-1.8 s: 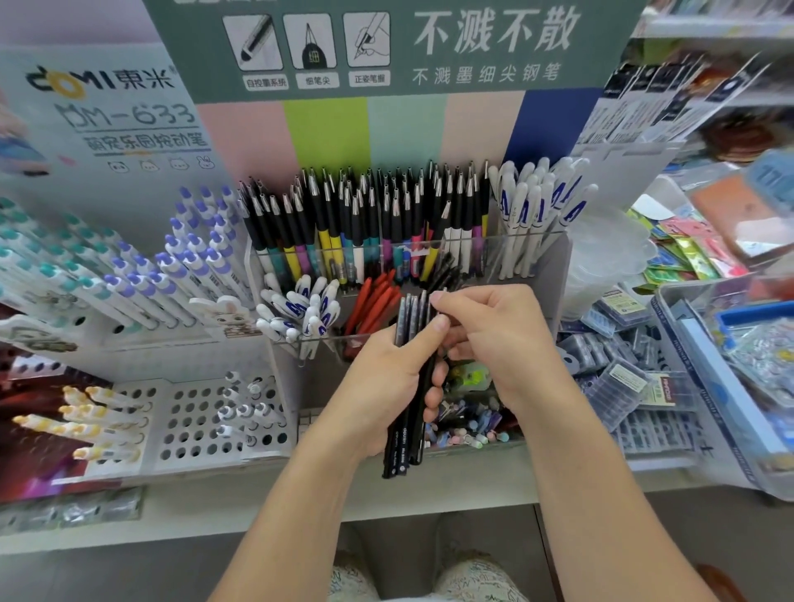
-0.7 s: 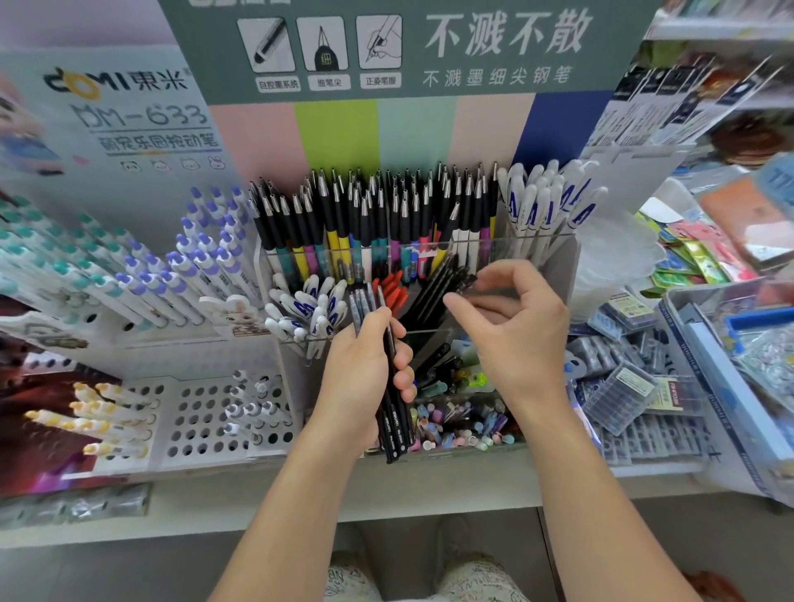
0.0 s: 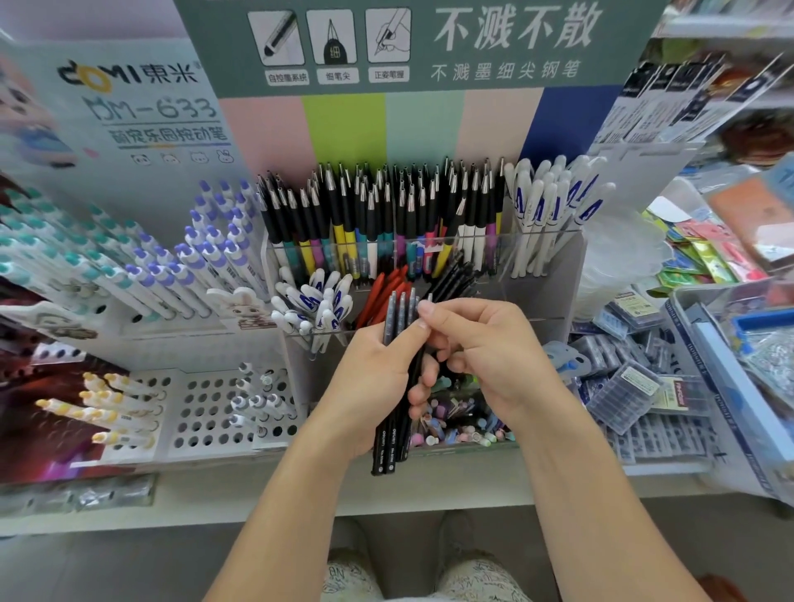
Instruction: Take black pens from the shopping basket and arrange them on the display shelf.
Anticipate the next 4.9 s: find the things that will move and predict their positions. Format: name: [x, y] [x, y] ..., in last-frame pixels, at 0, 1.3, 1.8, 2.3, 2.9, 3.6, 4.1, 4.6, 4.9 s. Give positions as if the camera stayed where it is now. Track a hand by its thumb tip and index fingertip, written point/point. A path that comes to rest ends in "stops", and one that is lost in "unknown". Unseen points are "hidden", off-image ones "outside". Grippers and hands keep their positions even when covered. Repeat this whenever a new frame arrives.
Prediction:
bunch of black pens: [396, 382] [393, 370] [404, 372] [366, 368] [372, 369] [393, 378] [371, 377] [386, 371] [393, 371]
black pen: hidden [405, 370] [437, 357] [450, 293] [434, 300] hidden hidden hidden hidden
black pen: hidden hidden hidden hidden hidden [417, 364] [443, 304] hidden hidden
left hand: [427, 317]/[443, 349] [410, 295]/[421, 320] [413, 293]/[436, 325] [367, 288]/[384, 320] [376, 285]/[399, 315] [418, 305]/[443, 331] [368, 309]/[401, 325] [411, 305]/[432, 319] [422, 301]/[442, 313]
right hand: [424, 304]/[418, 329] [420, 297]/[417, 308] [439, 289]/[432, 297] [485, 259]/[481, 257] [450, 275]/[456, 270] [449, 289]/[444, 301] [461, 276]/[459, 264] [439, 275]/[439, 284] [432, 306]/[428, 307]

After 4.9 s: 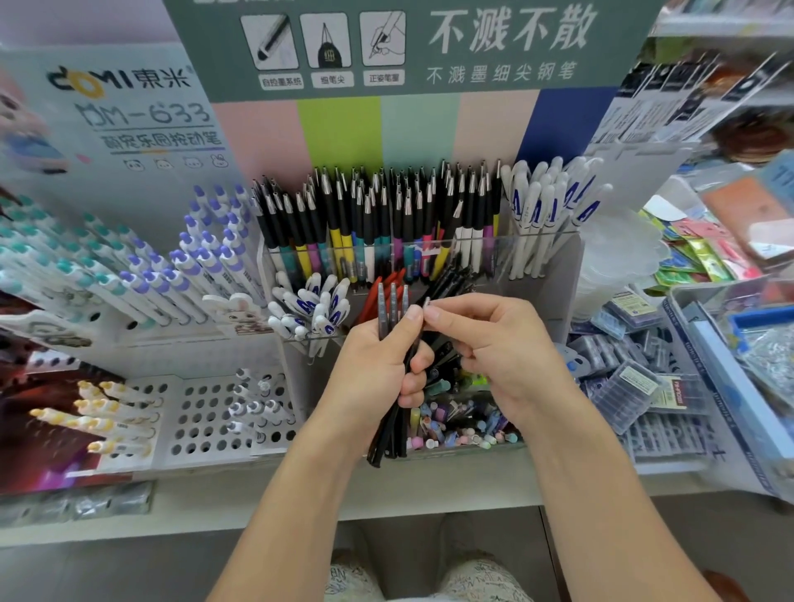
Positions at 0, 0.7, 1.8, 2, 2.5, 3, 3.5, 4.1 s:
bunch of black pens: [392, 376] [369, 371] [354, 359] [355, 362] [372, 364] [358, 347] [369, 343] [424, 336]
black pen: [402, 379] [442, 304] hidden hidden hidden hidden hidden hidden
black pen: hidden hidden [468, 284] [459, 285] [430, 300] hidden hidden hidden
black pen: hidden hidden hidden hidden hidden [454, 309] [434, 306] hidden
left hand: [420, 305]/[440, 317] [376, 326]/[389, 323] [364, 297]/[388, 318] [360, 310]/[370, 324] [391, 309]/[402, 319] [365, 294]/[397, 301] [367, 304]/[382, 307] [434, 320]/[431, 329]
right hand: [430, 309]/[425, 311] [467, 273]/[463, 266] [526, 239]/[516, 240] [488, 243]/[497, 227] [452, 270]/[456, 258] [503, 267]/[499, 255] [452, 261]/[462, 262] [439, 288]/[433, 299]

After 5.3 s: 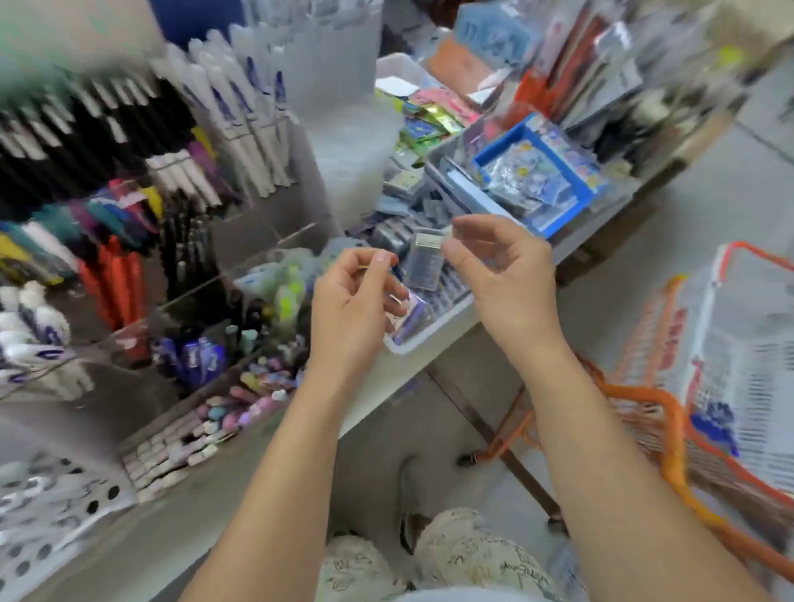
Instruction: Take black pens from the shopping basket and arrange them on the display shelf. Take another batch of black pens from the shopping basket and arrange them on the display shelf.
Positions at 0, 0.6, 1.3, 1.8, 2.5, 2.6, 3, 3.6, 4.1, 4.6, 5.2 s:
bunch of black pens: hidden [660, 415] [660, 415] [664, 412] [663, 412] [665, 412] [659, 414] [649, 412] [653, 414] [752, 390] [768, 374]
left hand: [382, 257]/[396, 267] outside [701, 386]/[692, 394] [661, 398]/[649, 397] [652, 398]/[649, 395] [652, 398]/[652, 396] [644, 378]/[659, 398] [637, 371]/[656, 392] [645, 373]/[663, 390] [723, 366]/[733, 388] [755, 269]/[788, 298]
right hand: [446, 238]/[451, 225] outside [687, 420]/[694, 425] [679, 422]/[695, 421] [674, 412]/[697, 421] [671, 411]/[700, 422] [653, 397]/[687, 423] [663, 411]/[666, 414] [654, 406]/[660, 413] [742, 374]/[756, 378] [790, 376]/[760, 373]

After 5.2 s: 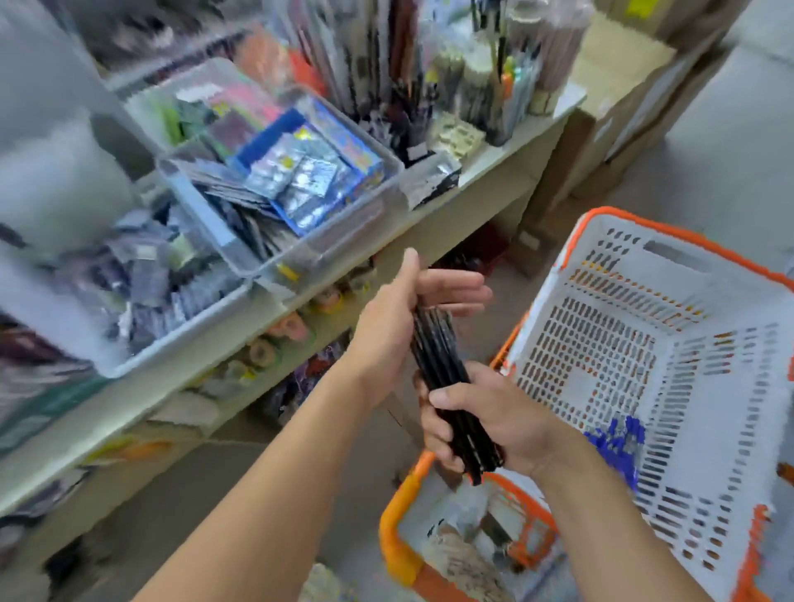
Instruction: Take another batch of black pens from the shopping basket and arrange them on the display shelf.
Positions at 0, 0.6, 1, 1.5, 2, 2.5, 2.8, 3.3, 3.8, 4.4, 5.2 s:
bunch of black pens: [453, 395] outside outside outside outside outside outside outside outside outside outside
left hand: [408, 252]/[476, 287] outside outside outside outside outside outside outside outside outside outside
right hand: [427, 400]/[424, 395] outside outside outside outside outside outside outside outside outside outside

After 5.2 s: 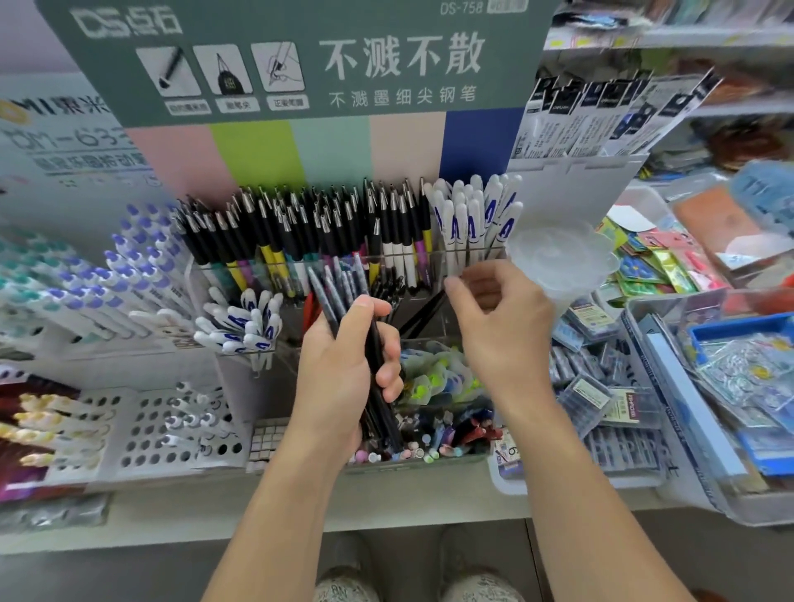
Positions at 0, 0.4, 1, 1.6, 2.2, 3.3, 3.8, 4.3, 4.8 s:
bunch of black pens: [362, 357] [410, 363] [339, 349] [384, 365] [328, 356] [355, 354] [329, 370] [376, 374] [333, 374]
black pen: hidden [428, 353] [426, 312] hidden hidden hidden hidden hidden hidden
black pen: hidden hidden hidden [397, 364] [463, 271] hidden hidden hidden hidden
black pen: hidden hidden hidden hidden hidden [465, 290] [415, 311] hidden hidden
black pen: hidden hidden hidden hidden hidden hidden hidden [409, 348] [441, 302]
left hand: [367, 300]/[385, 311] [433, 299]/[450, 327] [334, 281]/[346, 292] [399, 296]/[417, 307] [321, 280]/[342, 305] [341, 286]/[355, 295] [338, 303]/[360, 312] [387, 303]/[411, 316] [325, 319]/[334, 315]
right hand: [451, 272]/[456, 277] [435, 287]/[432, 314] [450, 276]/[447, 277] [403, 293]/[396, 320] [495, 245]/[484, 244] [526, 225]/[511, 235] [429, 291]/[431, 275] [432, 292]/[425, 295] [464, 280]/[473, 259]

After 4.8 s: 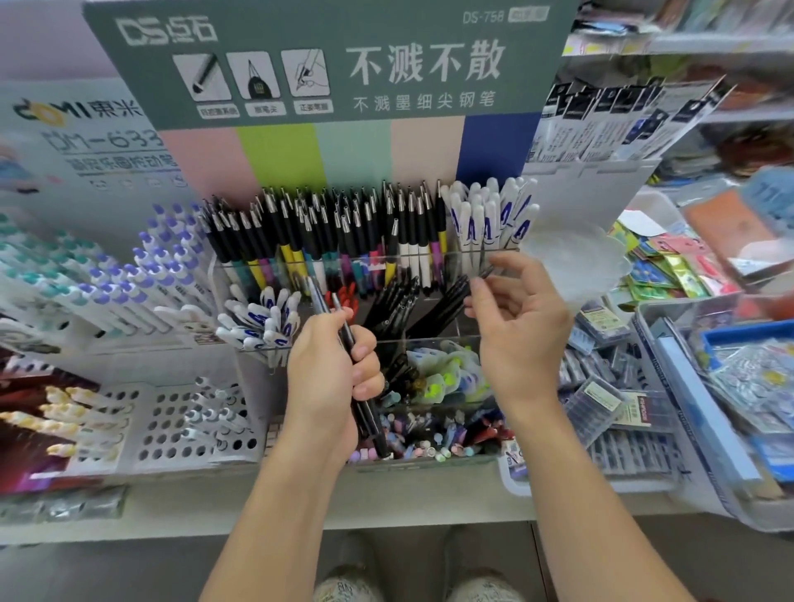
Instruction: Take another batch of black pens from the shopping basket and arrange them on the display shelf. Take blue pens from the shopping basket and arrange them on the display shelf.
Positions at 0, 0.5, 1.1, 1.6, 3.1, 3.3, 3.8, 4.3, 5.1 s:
bunch of black pens: [351, 370] [373, 372] [328, 337] [357, 343] [428, 331] [463, 309] [433, 310] hidden hidden
black pen: hidden hidden [492, 280] [434, 314] hidden hidden hidden hidden hidden
left hand: [343, 316]/[352, 312] [386, 304]/[402, 317] [316, 282]/[353, 292] [359, 309]/[373, 302] [429, 335]/[441, 317] [413, 318]/[413, 312] [381, 302]/[395, 306] [659, 465]/[675, 497] outside
right hand: [479, 280]/[489, 259] [450, 277]/[450, 271] [561, 244]/[554, 251] [443, 312]/[438, 305] [448, 276]/[439, 276] [491, 283]/[498, 271] [438, 295]/[443, 291] outside outside

